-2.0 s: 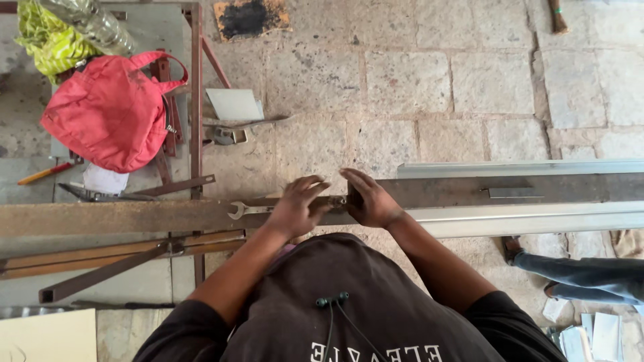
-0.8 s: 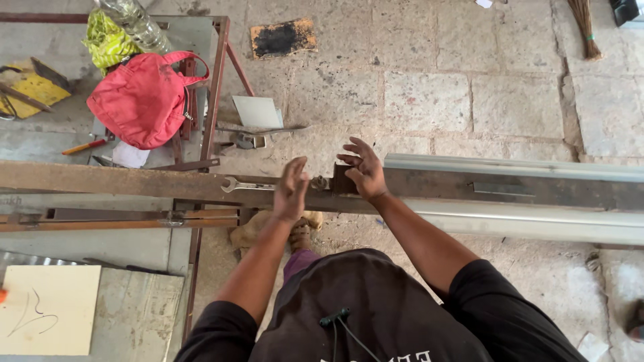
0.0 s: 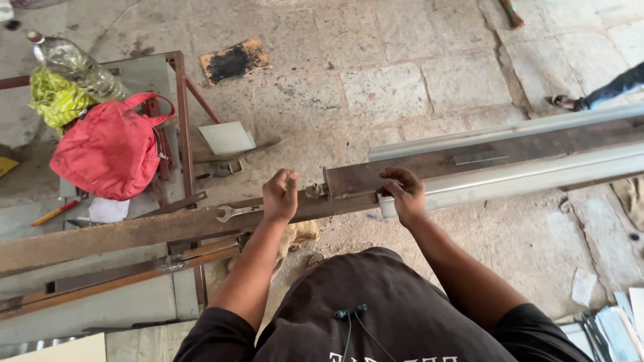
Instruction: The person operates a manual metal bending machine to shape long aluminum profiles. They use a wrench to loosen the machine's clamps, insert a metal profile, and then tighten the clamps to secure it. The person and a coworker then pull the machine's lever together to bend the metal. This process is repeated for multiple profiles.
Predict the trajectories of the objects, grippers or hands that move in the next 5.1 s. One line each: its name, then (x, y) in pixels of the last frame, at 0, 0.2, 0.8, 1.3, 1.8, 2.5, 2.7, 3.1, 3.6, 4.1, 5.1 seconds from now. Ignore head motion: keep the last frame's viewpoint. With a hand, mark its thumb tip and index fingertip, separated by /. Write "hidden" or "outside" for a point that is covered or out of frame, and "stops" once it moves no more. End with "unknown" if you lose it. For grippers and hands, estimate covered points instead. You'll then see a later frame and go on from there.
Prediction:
left hand: (295, 171)/(299, 172) (313, 173)/(312, 168) (326, 170)/(327, 169) (316, 160)/(320, 161) (314, 160)/(319, 165) (312, 162)/(315, 154) (297, 152)/(305, 157) (302, 169)/(309, 166) (288, 163)/(299, 171) (302, 167)/(309, 165) (263, 185)/(264, 180)
right hand: (389, 184)/(387, 172) (389, 182)/(388, 173) (383, 178)/(380, 170) (384, 180)/(382, 174) (381, 177)/(378, 171) (382, 176)/(379, 170) (383, 175)/(380, 169) (384, 175)/(382, 170) (387, 175)/(384, 170) (389, 176)/(386, 171) (454, 161)/(453, 156)

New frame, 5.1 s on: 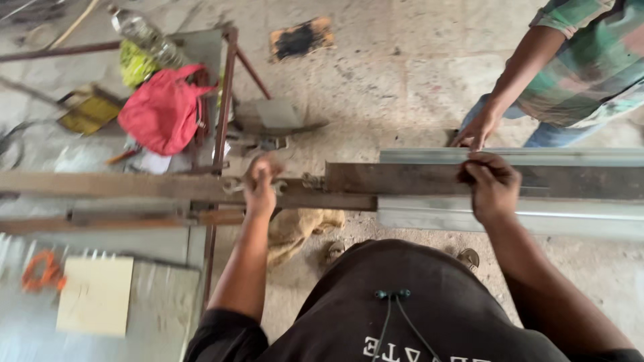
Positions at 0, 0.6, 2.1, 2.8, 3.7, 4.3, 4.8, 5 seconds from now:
long dark steel clamping bar: (543, 182) (548, 170) (540, 184) (531, 180) (521, 179) (500, 184) (485, 164) (485, 164)
left hand: (265, 167)/(272, 162) (414, 168)/(412, 182) (417, 181)/(413, 185) (424, 184)/(416, 189) (426, 177)/(419, 184) (427, 184)/(424, 191) (447, 205)/(437, 209) (428, 220)/(414, 221)
right hand: (471, 163)/(471, 158) outside outside outside outside outside outside outside

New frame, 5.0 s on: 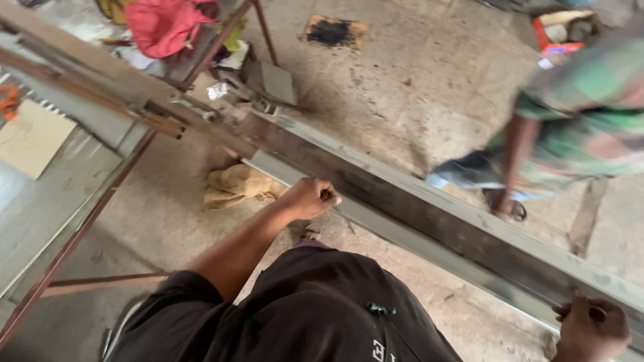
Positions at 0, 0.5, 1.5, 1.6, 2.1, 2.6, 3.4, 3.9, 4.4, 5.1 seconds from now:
rusty bending lever frame with square tube handles: (45, 72) (45, 72) (45, 72) (45, 72) (60, 72) (109, 82) (129, 107) (145, 104) (130, 93) (136, 90)
left hand: (337, 201)/(329, 199) (224, 165)/(226, 163) (97, 122)/(99, 129) (94, 107)/(96, 110) (110, 85)/(119, 72) (91, 56)/(89, 53) (118, 79)/(125, 89) (123, 74)/(135, 92) (104, 64)/(116, 84) (123, 60)/(121, 69)
right hand: (578, 296)/(579, 309) (436, 205)/(437, 217) (240, 84)/(244, 101) (253, 88)/(254, 97) (290, 87)/(287, 90) (128, 99)/(132, 75) (97, 81)/(116, 92) (166, 89)/(174, 107) (162, 82)/(173, 104) (225, 114)/(218, 126)

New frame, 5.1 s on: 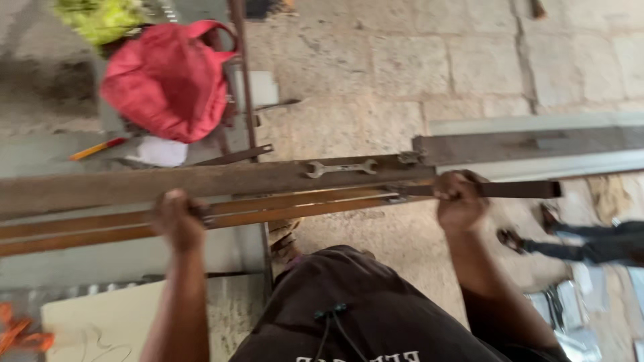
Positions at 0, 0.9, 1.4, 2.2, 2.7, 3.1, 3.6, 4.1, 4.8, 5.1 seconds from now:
rusty bending lever frame with square tube handles: (199, 216) (371, 198) (491, 187) (559, 172) outside outside outside outside outside outside
metal clamp nut: (409, 158) (409, 158) (409, 158) (409, 158) (409, 158) (409, 158) (378, 156) stops
left hand: (176, 193)/(182, 205) (326, 175)/(331, 188) (362, 177)/(353, 179) (375, 202)/(347, 189) (520, 224)/(547, 177) (440, 223)/(441, 207) (368, 159)/(357, 144) (361, 145)/(355, 142) (359, 138)/(357, 131) (364, 136)/(359, 131)
right hand: (462, 180)/(457, 195) (562, 161)/(566, 172) (629, 144)/(628, 157) (486, 165)/(527, 133) (550, 180)/(547, 176) (536, 169)/(530, 181) (542, 171)/(537, 185) (557, 165)/(548, 179) (551, 165)/(549, 177) (556, 161)/(552, 174)

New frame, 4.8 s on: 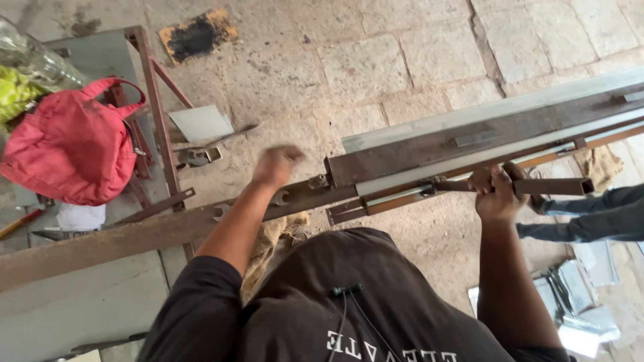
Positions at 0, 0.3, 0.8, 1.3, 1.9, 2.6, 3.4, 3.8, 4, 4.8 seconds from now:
rusty bending lever frame with square tube handles: (578, 145) (585, 142) (574, 139) (574, 140) (575, 139) (575, 137) (575, 145) (572, 143) (577, 144) (560, 147)
left hand: (307, 163)/(305, 156) (310, 161)/(307, 156) (310, 173)/(307, 161) (309, 174)/(306, 165) (311, 168)/(305, 161) (312, 178)/(304, 163) (310, 170)/(300, 157) (312, 183)/(303, 165) (301, 164)/(291, 159) (304, 169)/(297, 168)
right hand: (497, 168)/(499, 181) (501, 165)/(500, 178) (497, 161)/(496, 175) (498, 164)/(496, 179) (495, 160)/(492, 172) (492, 156)/(498, 165) (488, 155)/(498, 161) (485, 153)/(496, 152) (486, 152)/(496, 156) (461, 155)/(463, 155)

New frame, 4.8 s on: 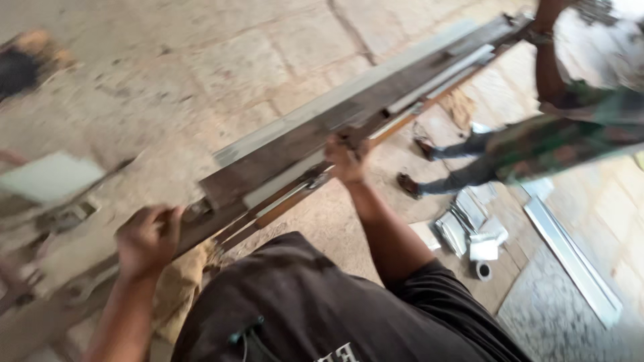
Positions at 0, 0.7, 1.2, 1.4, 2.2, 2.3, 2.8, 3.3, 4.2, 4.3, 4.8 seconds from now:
silver open-ended wrench: (89, 287) (89, 287) (89, 287) (89, 287) (89, 287) (89, 287) (89, 287) (89, 287) (127, 279) (128, 274) (60, 247)
rusty bending lever frame with square tube handles: (413, 109) (435, 100) (447, 95) (450, 94) (439, 96) (441, 96) (436, 96) (435, 101) (415, 120) (418, 119) (422, 118)
left hand: (180, 208)/(171, 209) (242, 215)/(239, 215) (321, 194)/(309, 172) (318, 182)/(305, 165) (316, 198)/(280, 162) (316, 198)/(281, 161) (309, 199)/(280, 160) (304, 207)/(275, 173) (121, 279)/(115, 275) (119, 279)/(115, 277) (94, 255)/(87, 252)
right hand: (337, 141)/(338, 140) (334, 142)/(337, 145) (328, 148)/(328, 151) (324, 149)/(331, 152) (347, 152)/(353, 118) (347, 152)/(352, 118) (344, 174)/(333, 125) (347, 175)/(337, 120) (346, 167)/(346, 120) stops

